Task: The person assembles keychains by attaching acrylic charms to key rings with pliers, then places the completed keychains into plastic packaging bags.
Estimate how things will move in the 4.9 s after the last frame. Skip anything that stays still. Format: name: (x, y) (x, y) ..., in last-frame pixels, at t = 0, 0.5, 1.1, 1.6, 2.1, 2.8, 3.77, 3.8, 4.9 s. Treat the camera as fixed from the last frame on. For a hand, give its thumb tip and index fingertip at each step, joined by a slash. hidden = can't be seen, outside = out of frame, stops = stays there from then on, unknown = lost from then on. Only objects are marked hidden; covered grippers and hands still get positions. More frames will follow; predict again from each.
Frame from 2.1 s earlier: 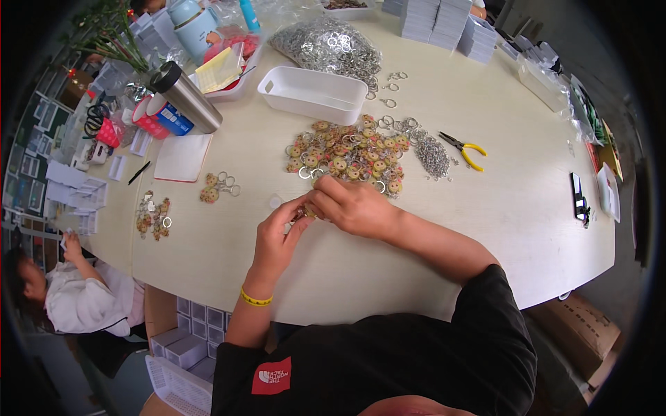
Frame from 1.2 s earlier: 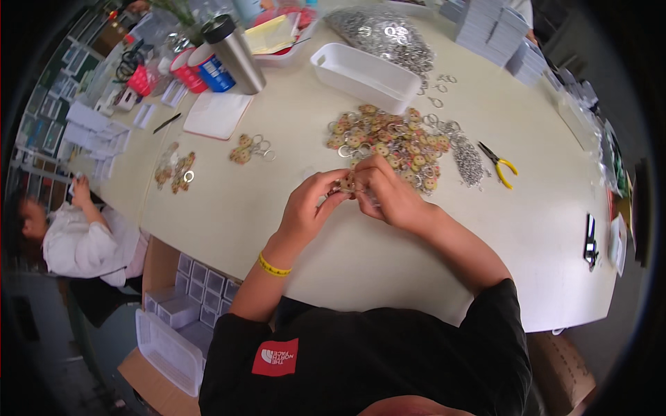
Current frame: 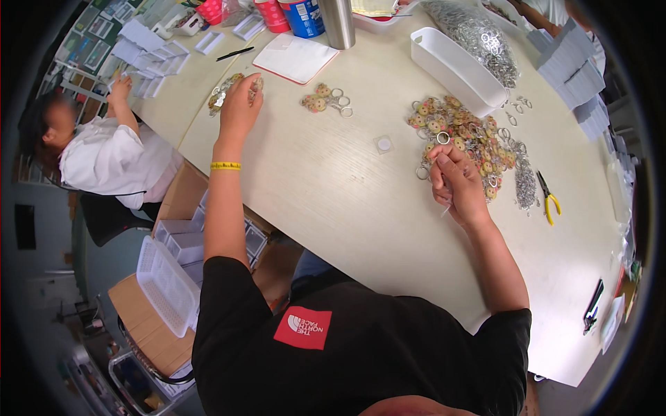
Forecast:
yellow cartoon charm keychain: (254, 92) (267, 81) stops
yellow cartoon charm keychain: (324, 92) (324, 92) (407, 161) (417, 163) (418, 159) (408, 166) (408, 174) (404, 176) (410, 173)
crumpled clear plastic film: (450, 200) (446, 188) (443, 185) (440, 177) (446, 164) (448, 168) (437, 180) (439, 181) (446, 186)
left hand: (263, 98)/(259, 80) (331, 121)/(331, 105) (406, 165)/(414, 147) (415, 171)/(422, 151) (417, 165)/(423, 144) (415, 181)/(409, 142) (409, 186)/(402, 163) (409, 185)/(401, 161) (414, 185)/(405, 166)
right hand: (441, 153)/(433, 154) (419, 181)/(418, 174) (420, 182)/(426, 170) (426, 167)/(435, 160) (432, 155)/(441, 148) (423, 162)/(425, 160) (418, 185)/(421, 172) (418, 183)/(422, 172) (424, 177)/(426, 167)

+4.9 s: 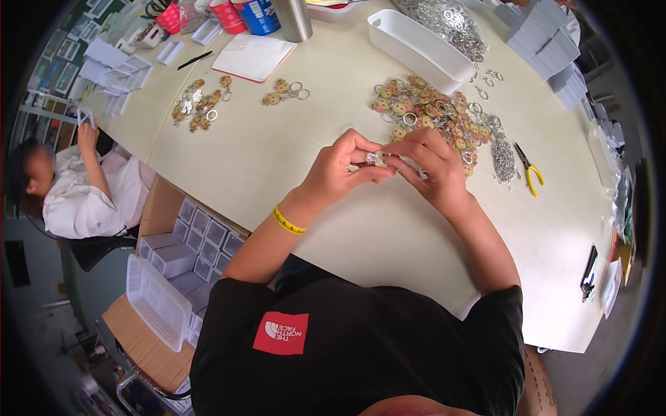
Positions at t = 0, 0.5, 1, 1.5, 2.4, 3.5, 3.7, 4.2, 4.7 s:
yellow cartoon charm keychain: (379, 159) (381, 157) (354, 132) hidden hidden hidden hidden hidden hidden
yellow cartoon charm keychain: (272, 99) (272, 99) (272, 99) (272, 99) (371, 161) (374, 158) (370, 159) (377, 160) (362, 164)
crumpled clear plastic film: (416, 168) (412, 164) (433, 172) (457, 217) (399, 167) (400, 164) (399, 157) (397, 165) (379, 181)
left hand: (383, 171)/(372, 153) (381, 171)/(376, 151) (367, 142)/(363, 137) (232, 99)/(223, 79) (363, 161)/(373, 150) (370, 171)/(372, 156) (369, 172)/(368, 158) (373, 174)/(370, 159) (356, 165)/(349, 158)
right hand: (392, 161)/(393, 151) (396, 162)/(396, 152) (440, 132)/(431, 143) (465, 177)/(465, 181) (368, 165)/(370, 154) (382, 162)/(385, 160) (383, 158)/(386, 156) (380, 164)/(377, 155) (357, 176)/(359, 164)

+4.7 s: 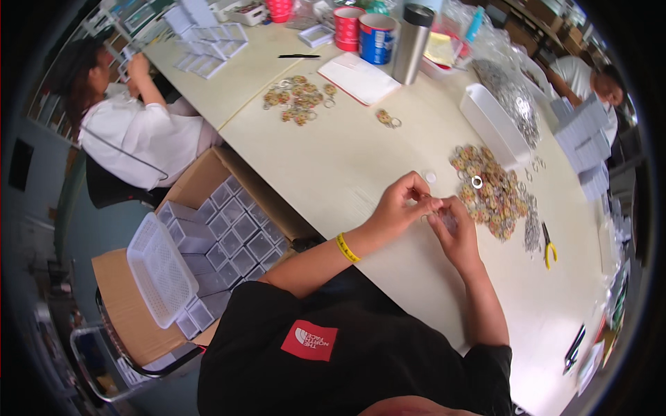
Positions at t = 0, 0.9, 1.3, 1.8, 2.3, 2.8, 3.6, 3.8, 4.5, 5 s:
yellow cartoon charm keychain: (433, 204) (430, 198) (449, 212) (456, 198) (459, 184) (352, 125) hidden hidden hidden hidden
yellow cartoon charm keychain: (384, 118) (384, 118) (384, 118) (384, 118) (384, 118) (382, 117) (378, 116) (395, 136) (425, 204) (431, 194)
crumpled clear plastic film: (448, 222) (460, 228) hidden hidden hidden hidden (469, 255) (467, 236) (440, 219) (459, 209)
left hand: (433, 204)/(428, 196) (430, 205)/(440, 192) (437, 209)/(446, 195) (458, 199)/(459, 192) (462, 199)/(460, 189) (359, 138)/(351, 119) (375, 124)/(380, 106) (391, 150)/(396, 131) (414, 214)/(423, 192) (416, 206)/(424, 187)
right hand: (433, 213)/(436, 204) (440, 218)/(445, 210) (450, 215)/(451, 206) (466, 192)/(466, 185) (471, 179)/(466, 173) (482, 223)/(475, 215) (458, 245)/(461, 253) (449, 227)/(446, 221) (424, 213)/(432, 205) (458, 191)/(451, 192)

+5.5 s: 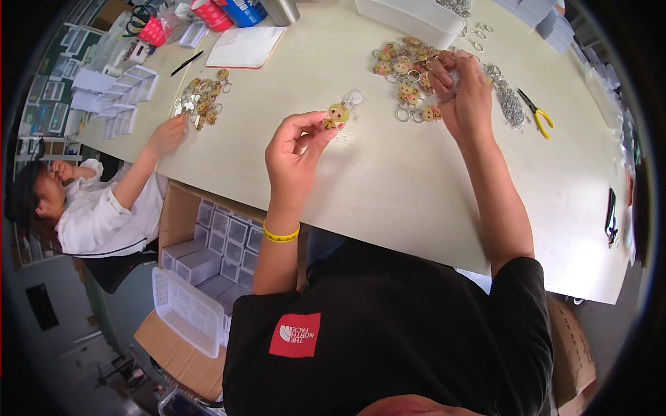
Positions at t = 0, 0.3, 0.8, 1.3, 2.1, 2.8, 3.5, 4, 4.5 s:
yellow cartoon charm keychain: (336, 115) (359, 132) (357, 153) (355, 160) (356, 173) (358, 180) (222, 96) hidden hidden
crumpled clear plastic film: (451, 83) (392, 120) (407, 151) (394, 174) (389, 167) (382, 143) (395, 156) hidden hidden
left hand: (334, 131)/(327, 116) (330, 130)/(358, 134) (333, 135)/(371, 145) (329, 137)/(368, 156) (338, 149)/(370, 181) (341, 160)/(381, 182) (219, 93)/(223, 90) (322, 138)/(362, 112) (209, 190)/(235, 173)
right hand: (450, 54)/(442, 54) (364, 121)/(367, 124) (374, 152)/(367, 142) (377, 158)/(369, 153) (371, 168)/(369, 160) (369, 139)/(364, 147) (384, 110)/(395, 137) (369, 75)/(366, 112) (211, 198)/(182, 154)

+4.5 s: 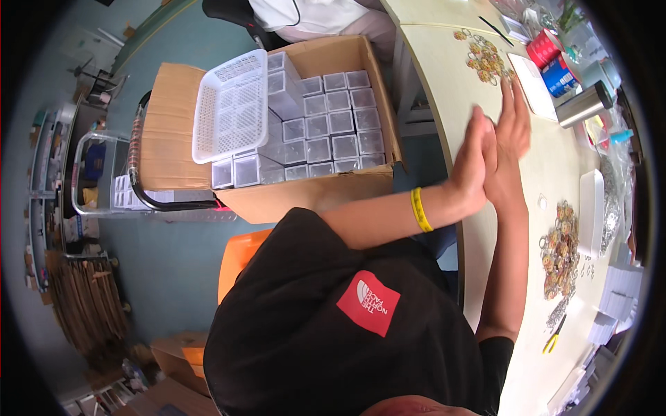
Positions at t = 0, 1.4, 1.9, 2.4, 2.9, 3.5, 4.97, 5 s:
small round white tape piece: (542, 201) (542, 201) (538, 197) (533, 272) (523, 289) hidden (512, 264) (512, 263)
yellow cartoon charm keychain: hidden hidden hidden (538, 249) (537, 249) hidden (525, 259) (525, 258)
left hand: (473, 108)/(493, 132) (366, 45)/(382, 28) (527, 200)/(538, 192) (526, 254)/(524, 259) (522, 246)/(539, 241) (494, 260)/(514, 253) (500, 253)/(506, 254) (500, 254)/(506, 254)
right hand: (488, 121)/(506, 81) (549, 256)/(561, 249) (534, 248)/(543, 242) (525, 278)/(542, 272) (511, 294)/(521, 290) (504, 288)/(517, 282) (501, 270)/(509, 265) (501, 269)/(509, 265)

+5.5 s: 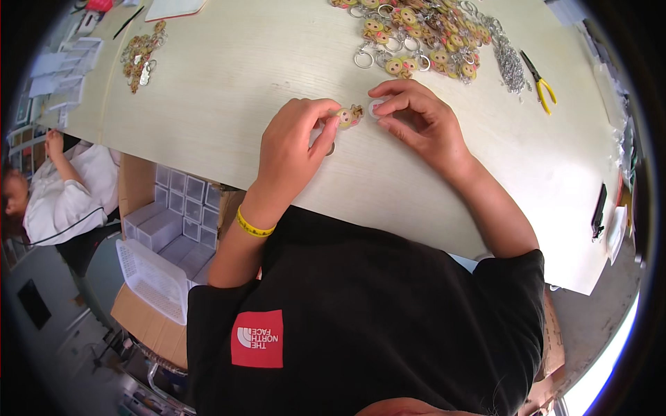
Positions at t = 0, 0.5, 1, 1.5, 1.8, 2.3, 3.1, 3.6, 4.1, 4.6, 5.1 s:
small round white tape piece: (376, 108) (365, 122) (358, 117) (360, 113) hidden hidden (372, 129) (367, 123) (368, 120) (388, 95) (371, 130)
yellow cartoon charm keychain: (347, 118) (347, 121) (339, 116) (339, 115) (314, 70) (312, 65) stops
yellow cartoon charm keychain: (398, 66) (398, 66) (398, 66) (398, 66) (398, 66) (394, 66) (354, 124) (355, 122) (355, 119) (353, 122) (354, 128)
left hand: (335, 123)/(336, 110) (337, 135)/(341, 121) (341, 133)/(343, 128) (340, 132)/(342, 127) (293, 81)/(297, 69) (382, 72)/(388, 50) (353, 138)/(351, 112) (348, 135)/(354, 124) (347, 132)/(351, 124) (337, 130)/(343, 114) (343, 140)/(344, 134)
right hand: (385, 125)/(380, 114) (372, 140)/(366, 132) (364, 134)/(364, 126) (363, 129)/(363, 122) (372, 128)/(372, 119) (358, 148)/(362, 144) (377, 146)/(381, 142) (369, 141)/(371, 134) (367, 137)/(371, 133) (390, 103)/(392, 100) (375, 151)/(376, 147)

